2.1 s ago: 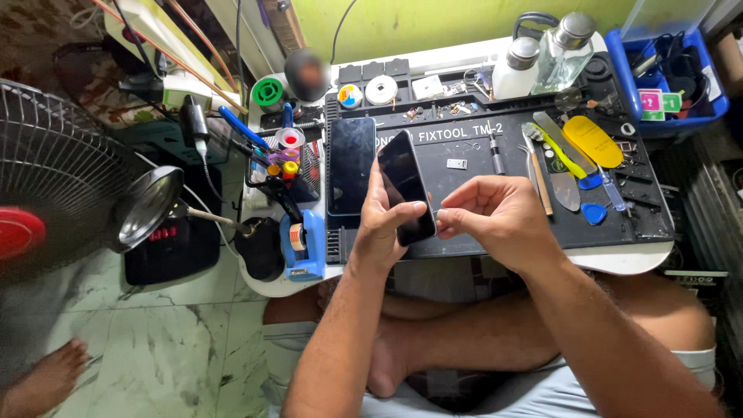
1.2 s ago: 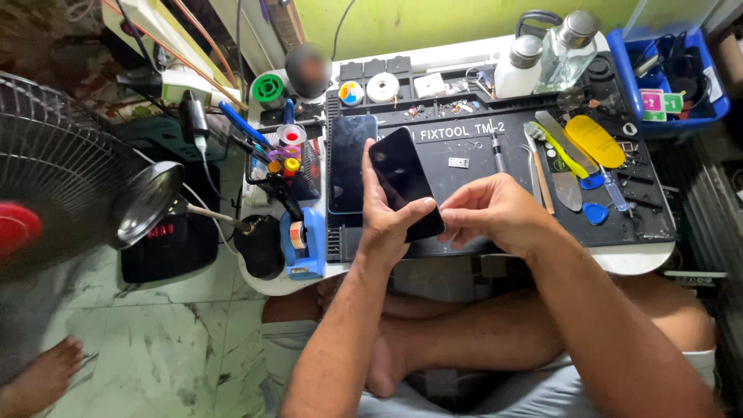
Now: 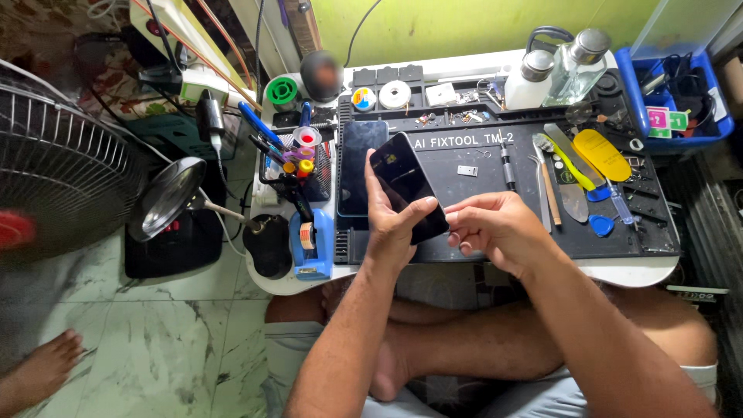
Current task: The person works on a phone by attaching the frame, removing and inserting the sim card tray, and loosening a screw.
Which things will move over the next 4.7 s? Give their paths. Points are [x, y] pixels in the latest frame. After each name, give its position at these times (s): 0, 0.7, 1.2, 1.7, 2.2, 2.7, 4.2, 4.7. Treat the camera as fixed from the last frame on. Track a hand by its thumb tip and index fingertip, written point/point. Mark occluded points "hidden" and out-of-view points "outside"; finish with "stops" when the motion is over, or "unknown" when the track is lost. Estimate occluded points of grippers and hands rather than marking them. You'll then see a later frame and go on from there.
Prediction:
black smartphone with grey back: [409, 187] [406, 187] [406, 188] [416, 189] [424, 192] [424, 192] [457, 207] [459, 204]
left hand: [437, 202]/[373, 154] [438, 201]/[365, 151] [433, 203]/[376, 158] [445, 207]/[385, 151] [452, 214]/[387, 145] [445, 212]/[394, 150] [455, 201]/[455, 193] [461, 198]/[460, 194]
right hand: [451, 219]/[447, 214] [448, 221]/[450, 223] [448, 223]/[443, 215] [452, 225]/[448, 216] [460, 235]/[455, 211] [453, 228]/[453, 217] [452, 207]/[459, 207] [460, 212]/[469, 210]

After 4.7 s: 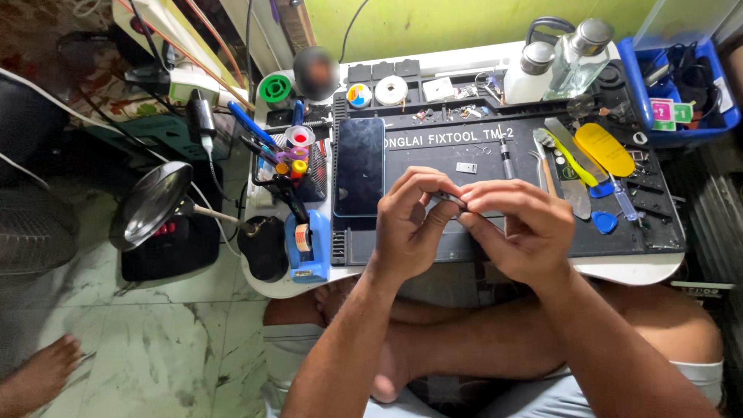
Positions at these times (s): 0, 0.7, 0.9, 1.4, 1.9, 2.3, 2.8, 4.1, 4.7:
black smartphone with grey back: [457, 204] [451, 216] [447, 214] [453, 216] [461, 217] [464, 221] [460, 217] stops
small silver SIM card tray: [466, 167] [466, 167] [462, 167] [477, 187] [473, 215] [464, 215] [472, 215] stops
left hand: [460, 198]/[459, 194] [418, 206]/[428, 199] [410, 201]/[423, 197] [437, 208]/[437, 198] [451, 210]/[450, 206] [454, 212]/[455, 209] [451, 211]/[453, 207] [446, 204]/[448, 201] [458, 213]/[458, 205]
right hand: [459, 213]/[468, 211] [507, 155]/[501, 147] [470, 173]/[469, 164] [482, 195]/[486, 169] [472, 224]/[478, 217] [467, 226]/[467, 221] [479, 205]/[481, 212] [474, 218]/[472, 213] [459, 231]/[461, 212]

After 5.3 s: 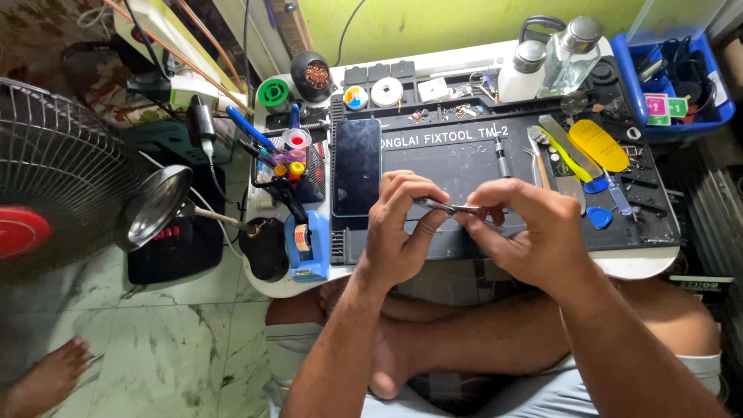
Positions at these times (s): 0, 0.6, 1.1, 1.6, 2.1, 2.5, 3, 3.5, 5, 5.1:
black smartphone with grey back: [450, 210] [453, 210] [454, 209] [455, 210] [455, 206] [456, 206] [455, 203] [446, 199] [432, 198] [430, 199]
left hand: [446, 209]/[448, 201] [450, 209]/[451, 199] [449, 206]/[450, 195] [458, 205]/[453, 200] [454, 204]/[453, 187] [454, 207]/[455, 187] [454, 204]/[456, 184] [445, 195]/[449, 172] [429, 184]/[435, 166] [428, 187]/[434, 167]
right hand: [466, 213]/[469, 204] [473, 210]/[470, 213] [475, 205]/[474, 203] [458, 222]/[456, 210] [477, 205]/[473, 203] [479, 200]/[471, 202] [476, 202]/[464, 200] [453, 208]/[447, 201] [506, 175]/[514, 166] [510, 172]/[516, 162]

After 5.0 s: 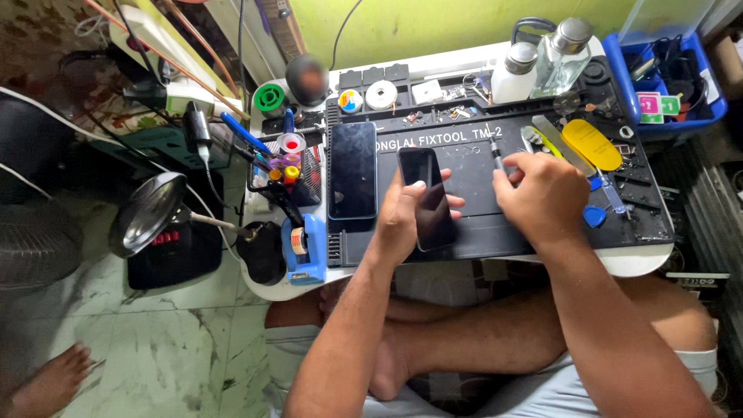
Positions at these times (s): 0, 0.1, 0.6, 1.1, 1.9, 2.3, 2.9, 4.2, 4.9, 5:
black smartphone with grey back: [426, 199] [424, 199] [423, 199] [423, 200] [425, 209] [422, 206] [449, 232] [458, 194] stops
left hand: [423, 184]/[428, 166] [422, 187]/[428, 167] [430, 193]/[430, 168] [431, 194]/[429, 168] [422, 181]/[414, 163] [419, 184]/[409, 159] [457, 209]/[449, 164] [418, 184]/[423, 179] [428, 196]/[422, 187] [435, 199]/[427, 192]
right hand: [500, 174]/[507, 165] [503, 171]/[509, 161] [480, 156]/[473, 157] [480, 146]/[479, 146] [514, 159]/[514, 154] [447, 205]/[454, 159] [460, 179]/[453, 186] [462, 192]/[465, 179] [460, 197]/[464, 186] [458, 201]/[460, 186]

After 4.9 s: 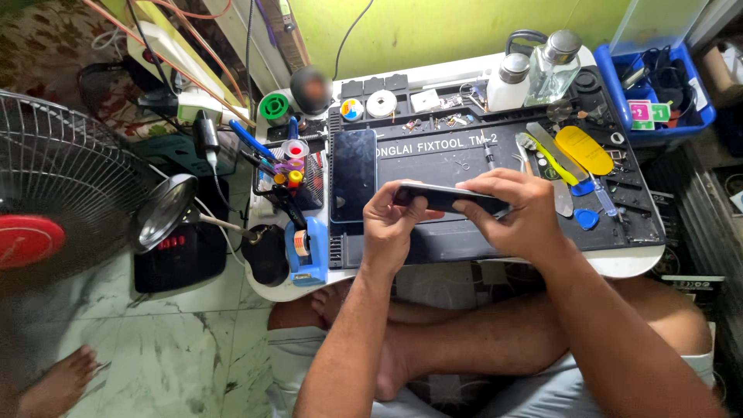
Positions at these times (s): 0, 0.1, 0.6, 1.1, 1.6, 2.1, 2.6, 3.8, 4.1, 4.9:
black smartphone with grey back: [450, 200] [450, 202] [445, 208] [446, 207] [451, 191] [447, 204] [436, 207] [413, 192] [414, 196] [396, 201]
black and silver precision screwdriver: [489, 158] [489, 158] [489, 158] [489, 158] [489, 158] [489, 158] [489, 158] [490, 167] [492, 168] [507, 163]
left hand: [424, 199]/[419, 192] [431, 203]/[423, 196] [432, 202]/[434, 193] [438, 202]/[434, 191] [419, 195]/[417, 190] [440, 204]/[430, 198] [433, 208]/[413, 200] [416, 177]/[393, 151] [418, 179]/[398, 151] [387, 181]/[423, 172]
right hand: [454, 200]/[457, 190] [452, 204]/[453, 190] [442, 204]/[443, 196] [443, 201]/[449, 200] [449, 200]/[470, 193] [453, 207]/[457, 195] [449, 212]/[448, 199] [485, 185]/[493, 164] [492, 182]/[495, 164] [490, 158]/[501, 142]

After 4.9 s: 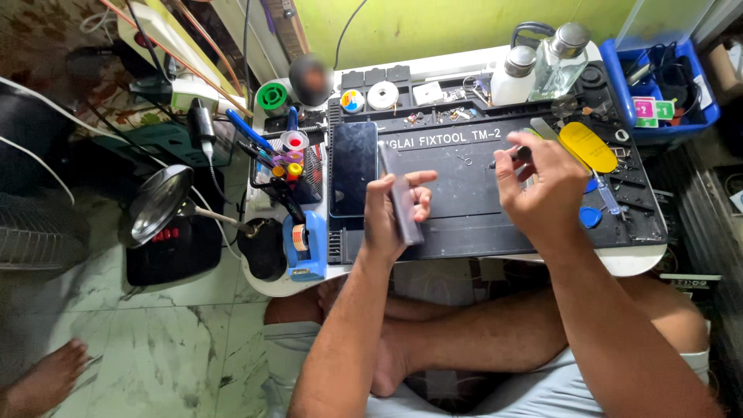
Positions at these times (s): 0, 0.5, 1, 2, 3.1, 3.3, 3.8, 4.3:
black smartphone with grey back: [398, 195] [403, 193] [405, 195] [425, 197] [437, 177] [390, 179] [368, 173] [347, 167]
blue-edged smartphone: [353, 168] [353, 168] [353, 168] [353, 168] [368, 147] [369, 141] [359, 156] [423, 177]
black and silver precision screwdriver: [514, 157] [491, 175] [502, 162] [498, 155] [501, 163] stops
left hand: [389, 174]/[426, 166] [388, 172]/[418, 160] [394, 175]/[411, 154] [437, 186]/[408, 150] [383, 159]/[352, 121] [378, 128]/[352, 97] [362, 128]/[358, 110] [424, 152]/[401, 132]
right hand: [497, 152]/[508, 136] [493, 171]/[474, 163] [498, 198]/[483, 188] [498, 197]/[482, 179] [444, 204]/[443, 169] [396, 203]/[392, 168] [365, 196]/[369, 180] [455, 183]/[445, 175]

